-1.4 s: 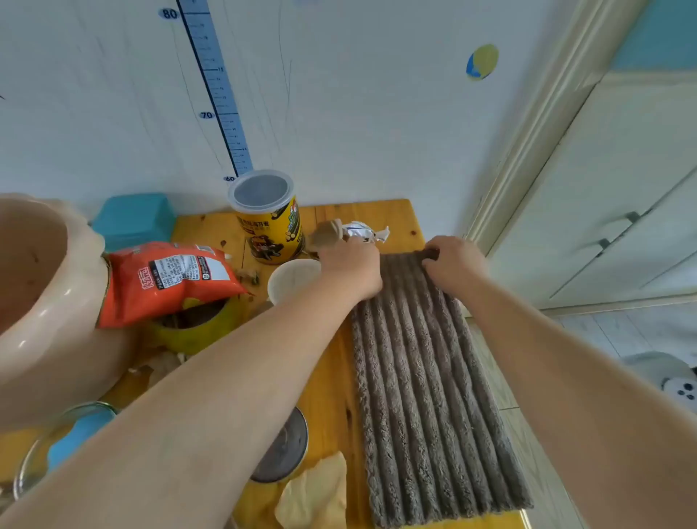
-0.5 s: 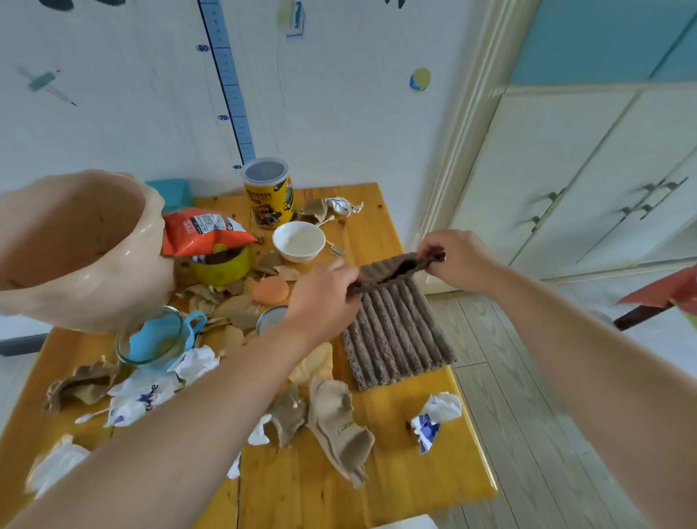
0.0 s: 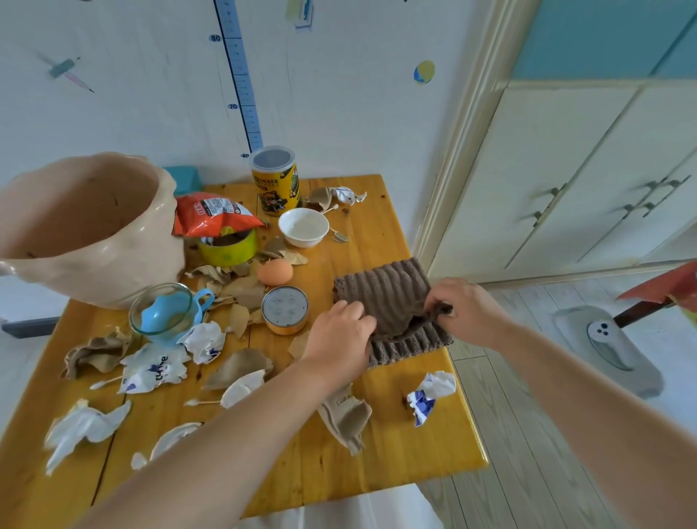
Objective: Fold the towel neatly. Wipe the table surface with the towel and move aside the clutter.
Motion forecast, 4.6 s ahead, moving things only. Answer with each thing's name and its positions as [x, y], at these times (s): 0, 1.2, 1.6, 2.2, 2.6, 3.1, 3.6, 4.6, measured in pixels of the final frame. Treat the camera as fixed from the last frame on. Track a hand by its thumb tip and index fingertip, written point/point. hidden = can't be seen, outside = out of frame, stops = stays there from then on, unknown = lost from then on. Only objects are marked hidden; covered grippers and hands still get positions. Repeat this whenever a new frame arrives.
gray-brown ribbed towel: [390, 309] [385, 320] [387, 319] [387, 303] [434, 267] [427, 369] [351, 362] [366, 302]
crumpled white and blue paper: [429, 395] [429, 395] [429, 395] [429, 395] [429, 395] [413, 399] [322, 383] [347, 393]
long torn cardboard piece: [345, 417] [345, 417] [345, 417] [345, 417] [345, 417] [345, 417] [305, 383] [309, 380]
left hand: [363, 327]/[367, 328] [389, 309]/[373, 276] [386, 310]/[368, 273] [359, 295]/[352, 285] [344, 293]/[344, 300] [340, 314]/[337, 330] [299, 311]/[299, 322] [254, 260]/[258, 255]
right hand: [443, 315]/[426, 314] [386, 298]/[387, 269] [384, 296]/[393, 263] [390, 285]/[400, 281] [451, 250]/[445, 239] [416, 348]/[412, 330] [336, 330]/[339, 326] [362, 279]/[358, 274]

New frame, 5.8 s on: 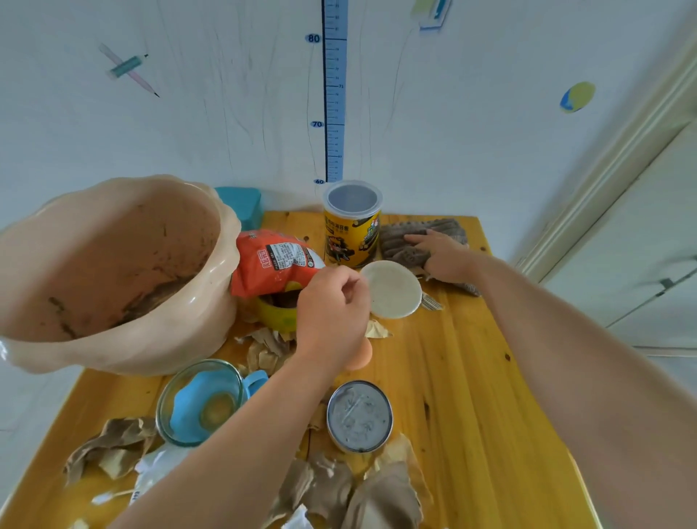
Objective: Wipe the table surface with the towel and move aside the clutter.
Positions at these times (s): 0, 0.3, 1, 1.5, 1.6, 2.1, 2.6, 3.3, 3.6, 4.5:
gray-brown ribbed towel: [425, 249] [437, 276] [453, 359] [488, 324] [488, 339] [455, 381] [470, 371] [468, 369] [468, 369] [499, 327]
tall yellow canister: [352, 225] [352, 225] [352, 225] [352, 225] [352, 225] [352, 225] [360, 225] [415, 213] [447, 208] [454, 210]
small torn cardboard piece: hidden hidden [400, 370] [415, 403] [415, 403] [418, 431] stops
left hand: [360, 277]/[367, 281] [354, 286]/[346, 272] [352, 297]/[343, 281] [345, 293]/[342, 282] [349, 296]/[341, 282] [344, 284]/[336, 272] [384, 229]/[331, 181] [442, 208]/[397, 156] [475, 207]/[433, 156] [397, 231]/[397, 226]
right hand: [426, 262]/[398, 247] [444, 294]/[408, 276] [423, 379]/[395, 344] [507, 336]/[472, 295] [481, 351]/[446, 315] [450, 405]/[407, 362] [434, 415]/[414, 364] [421, 445]/[420, 392] [408, 428]/[415, 383] [491, 331]/[489, 331]

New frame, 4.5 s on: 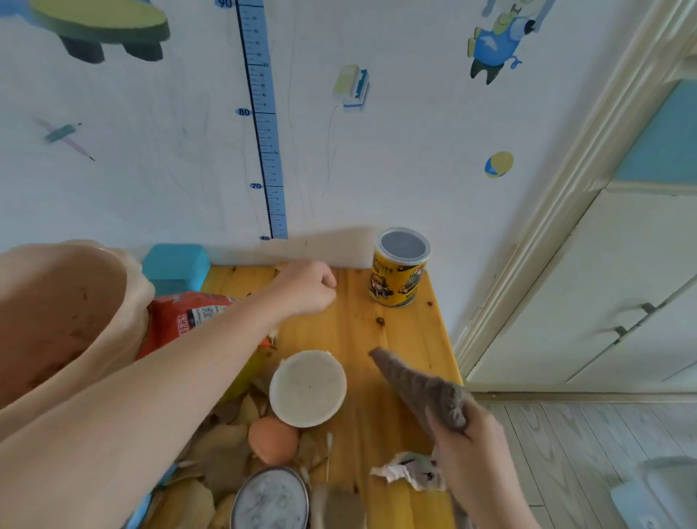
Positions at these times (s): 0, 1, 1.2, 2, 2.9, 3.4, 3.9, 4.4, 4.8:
gray-brown ribbed towel: [427, 398] [282, 248] [316, 264] [317, 347] [346, 351] [347, 384] [347, 385] [348, 381] [366, 375]
small white bowl: [308, 387] [242, 294] [247, 276] [241, 267] [292, 264] [327, 273] [340, 280] stops
brown egg: [273, 441] [273, 441] [273, 441] [273, 441] [273, 441] [273, 441] [273, 441] [273, 441] [295, 382]
left hand: [334, 290]/[336, 285] [201, 291]/[204, 300] [210, 283]/[223, 277] [202, 281]/[215, 273] [268, 268]/[259, 256] [302, 273]/[296, 271] [317, 283]/[308, 279] [332, 253]/[340, 263] [316, 461]/[305, 441]
right hand: [421, 401]/[414, 405] [273, 269]/[276, 231] [270, 291]/[283, 260] [308, 378]/[282, 359] [343, 383]/[313, 354] [352, 418]/[312, 385] [354, 417]/[316, 385] [358, 390]/[334, 391] [373, 408]/[345, 376]

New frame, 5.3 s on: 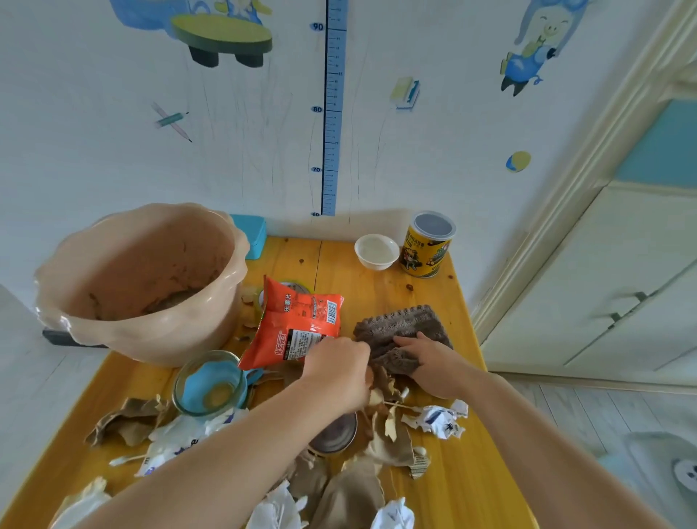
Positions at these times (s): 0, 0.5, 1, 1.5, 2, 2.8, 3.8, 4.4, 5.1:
gray-brown ribbed towel: [403, 338] [404, 341] [404, 344] [402, 342] [396, 363] [399, 334] [370, 311] [369, 314] [446, 335]
brown egg: [369, 283] [376, 250] [384, 248] [380, 252] stops
red snack bag: [292, 326] [292, 326] [292, 326] [292, 326] [311, 336] [321, 258] [317, 222] [329, 224] [327, 227]
left hand: [370, 379]/[359, 360] [382, 259]/[371, 241] [380, 248]/[378, 237] [387, 240]/[385, 228] [355, 322]/[359, 284] [320, 269]/[325, 215] [330, 215]/[286, 218] [342, 217]/[303, 205] [330, 381]/[320, 370]
right hand: [409, 359]/[384, 343] [418, 370]/[384, 342] [421, 372]/[376, 351] [416, 368]/[381, 347] [398, 372]/[381, 369] [402, 366]/[361, 341] [353, 332]/[332, 305] [356, 335]/[331, 312] [460, 338]/[442, 316]

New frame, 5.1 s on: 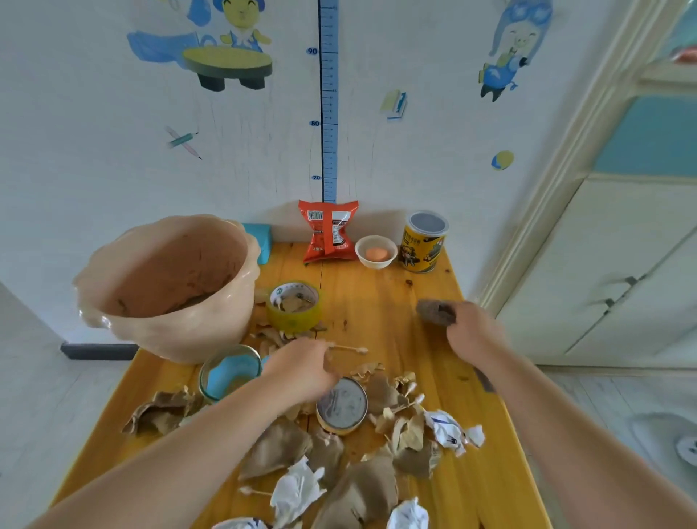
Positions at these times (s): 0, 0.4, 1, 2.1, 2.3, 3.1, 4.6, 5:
gray-brown ribbed towel: [444, 322] [415, 345] [385, 325] [362, 346] [409, 305] [421, 345] [384, 357] [395, 309]
short tin can: [342, 406] [343, 405] [350, 407] [336, 299] [354, 281] [422, 278] [425, 272] [425, 272]
left hand: [340, 366]/[330, 358] [337, 385]/[328, 390] [368, 444]/[359, 370] [352, 317]/[329, 265] [367, 299]/[345, 251] [437, 290]/[411, 272] [345, 263]/[350, 268] [296, 315]/[303, 298]
right hand: [457, 323]/[440, 305] [400, 350]/[396, 336] [367, 345]/[353, 322] [358, 356]/[349, 354] [420, 310]/[404, 289] [415, 364]/[382, 349] [361, 363]/[357, 358] [393, 324]/[383, 294]

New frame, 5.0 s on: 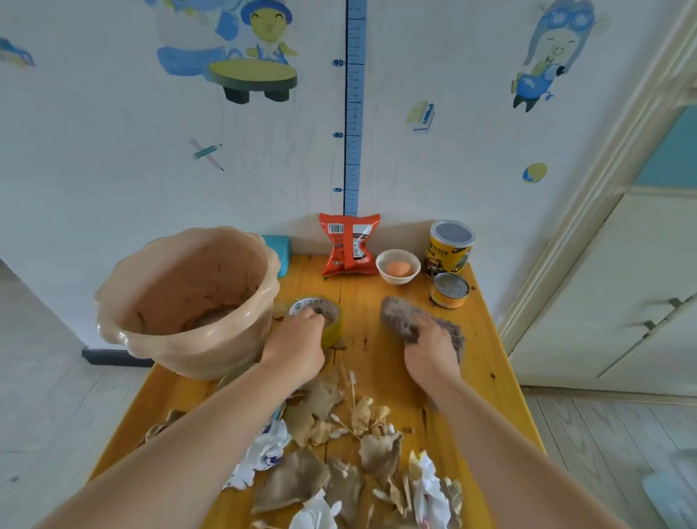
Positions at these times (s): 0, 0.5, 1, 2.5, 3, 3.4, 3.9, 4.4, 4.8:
gray-brown ribbed towel: [419, 329] [403, 327] [357, 306] [365, 348] [458, 331] [456, 345] [434, 343] [376, 334] [333, 349]
yellow-green tape roll: [316, 321] [313, 295] [316, 276] [332, 289] [318, 286] [308, 281] stops
left hand: [315, 334]/[323, 315] [323, 309]/[319, 308] [324, 286]/[321, 271] [336, 298]/[336, 282] [321, 299]/[322, 289] [309, 300]/[311, 291] [342, 308]/[342, 301] [320, 314]/[329, 319] [281, 348]/[289, 357]
right hand: [417, 346]/[406, 313] [388, 342]/[374, 309] [309, 317]/[310, 293] [361, 368]/[338, 354] [456, 348]/[443, 312] [438, 359]/[426, 326] [404, 351]/[402, 323] [370, 325]/[368, 317] [311, 379]/[286, 356]

